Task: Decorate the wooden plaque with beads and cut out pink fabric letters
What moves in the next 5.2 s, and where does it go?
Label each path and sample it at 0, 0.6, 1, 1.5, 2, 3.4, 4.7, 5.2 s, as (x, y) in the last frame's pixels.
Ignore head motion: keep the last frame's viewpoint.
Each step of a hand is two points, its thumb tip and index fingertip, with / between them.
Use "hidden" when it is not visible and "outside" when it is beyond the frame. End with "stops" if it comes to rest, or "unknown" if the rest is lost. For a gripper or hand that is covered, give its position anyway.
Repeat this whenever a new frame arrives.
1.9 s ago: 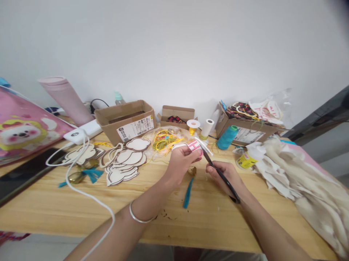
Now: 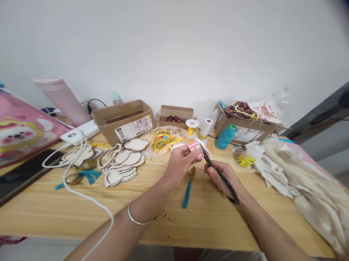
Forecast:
white fabric piece with pink letters: (196, 149) (196, 150) (197, 150) (197, 150) (196, 150) (199, 154) (200, 158) (201, 160)
right hand: (207, 167)/(208, 176) (204, 166)/(210, 177) (204, 165)/(212, 177) (204, 166)/(211, 176) (203, 177)/(206, 175) (203, 167)/(211, 177) (205, 168)/(210, 176) (212, 156)/(215, 167)

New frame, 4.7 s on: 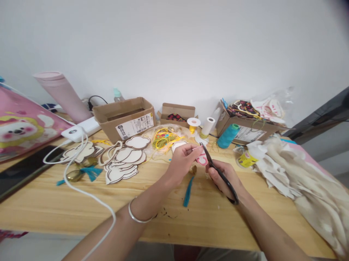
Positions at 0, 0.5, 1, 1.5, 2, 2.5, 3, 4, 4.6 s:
black scissors: (218, 172) (224, 166) (225, 161) (231, 158) (228, 157) (216, 151) (219, 153) (219, 157) (206, 168)
white fabric piece with pink letters: (202, 157) (203, 159) (207, 160) (211, 154) (207, 159) (198, 147) (184, 149) (191, 152) (182, 143)
left hand: (205, 147)/(205, 155) (208, 152)/(207, 154) (213, 165)/(208, 150) (212, 156)/(205, 148) (211, 160)/(207, 150) (198, 146)/(200, 144) (191, 150)/(185, 144) (197, 157)/(194, 147) (188, 146)/(184, 138)
right hand: (207, 167)/(212, 175) (214, 155)/(217, 167) (212, 161)/(217, 155) (218, 155)/(222, 150) (214, 159)/(217, 152) (201, 152)/(207, 144) (213, 151)/(211, 143) (203, 152)/(205, 148) (192, 165)/(194, 170)

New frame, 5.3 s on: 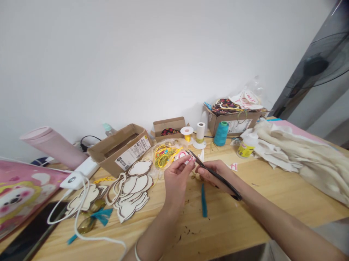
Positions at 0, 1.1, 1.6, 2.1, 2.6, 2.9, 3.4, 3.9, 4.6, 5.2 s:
right hand: (196, 169)/(206, 179) (198, 174)/(207, 179) (199, 176)/(203, 179) (199, 178)/(204, 179) (199, 177)/(205, 180) (199, 176)/(206, 180) (199, 175)/(207, 181) (198, 176)/(209, 181) (198, 175)/(209, 181) (201, 176)/(206, 181)

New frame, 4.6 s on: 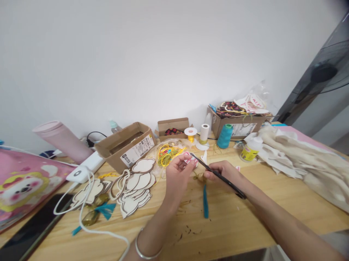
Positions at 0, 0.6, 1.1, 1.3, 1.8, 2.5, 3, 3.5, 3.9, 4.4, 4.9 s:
black scissors: (217, 174) (217, 174) (218, 175) (217, 175) (219, 171) (222, 160) (224, 159) (219, 163) (218, 165) (211, 168) (210, 170)
white fabric piece with pink letters: (188, 159) (188, 159) (189, 160) (189, 159) (189, 159) (200, 163) (206, 162) (203, 165) (202, 165) (197, 169) (194, 169)
left hand: (197, 160)/(193, 158) (198, 160)/(193, 158) (198, 161)/(193, 159) (198, 161)/(193, 159) (197, 160)/(191, 157) (208, 169)/(199, 154) (205, 167)/(197, 154) (198, 162)/(191, 152) (197, 161)/(192, 152) (197, 161)/(190, 151) (195, 161)/(189, 150)
right hand: (202, 175)/(212, 181) (205, 176)/(208, 182) (203, 177)/(212, 183) (202, 176)/(214, 182) (211, 170)/(210, 176) (210, 159)/(210, 155) (210, 160)/(212, 153) (207, 166)/(207, 160) (204, 169)/(205, 165) (203, 174)/(204, 166) (201, 174)/(203, 170)

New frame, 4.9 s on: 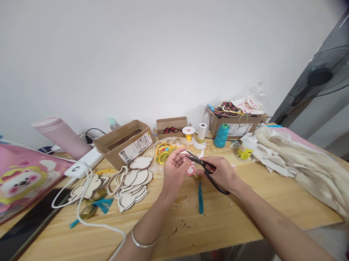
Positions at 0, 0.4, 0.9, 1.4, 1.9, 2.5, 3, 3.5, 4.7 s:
black scissors: (206, 167) (206, 168) (213, 166) (221, 160) (214, 166) (208, 166) (208, 167) (208, 167) (214, 160)
white fabric piece with pink letters: (190, 166) (190, 166) (190, 165) (192, 166) (197, 166) (189, 158) (187, 157) (187, 157) (199, 166)
left hand: (191, 158)/(186, 148) (193, 158)/(186, 147) (195, 160)/(186, 146) (197, 162)/(187, 145) (201, 165)/(192, 148) (193, 158)/(183, 144) (193, 157)/(183, 146) (193, 157)/(183, 146) (198, 164)/(191, 151)
right hand: (197, 171)/(199, 168) (198, 171)/(203, 171) (205, 167)/(213, 170) (209, 165)/(210, 160) (200, 165)/(199, 160) (200, 169)/(204, 163) (200, 170)/(206, 168) (200, 169)/(207, 170) (202, 162)/(204, 157)

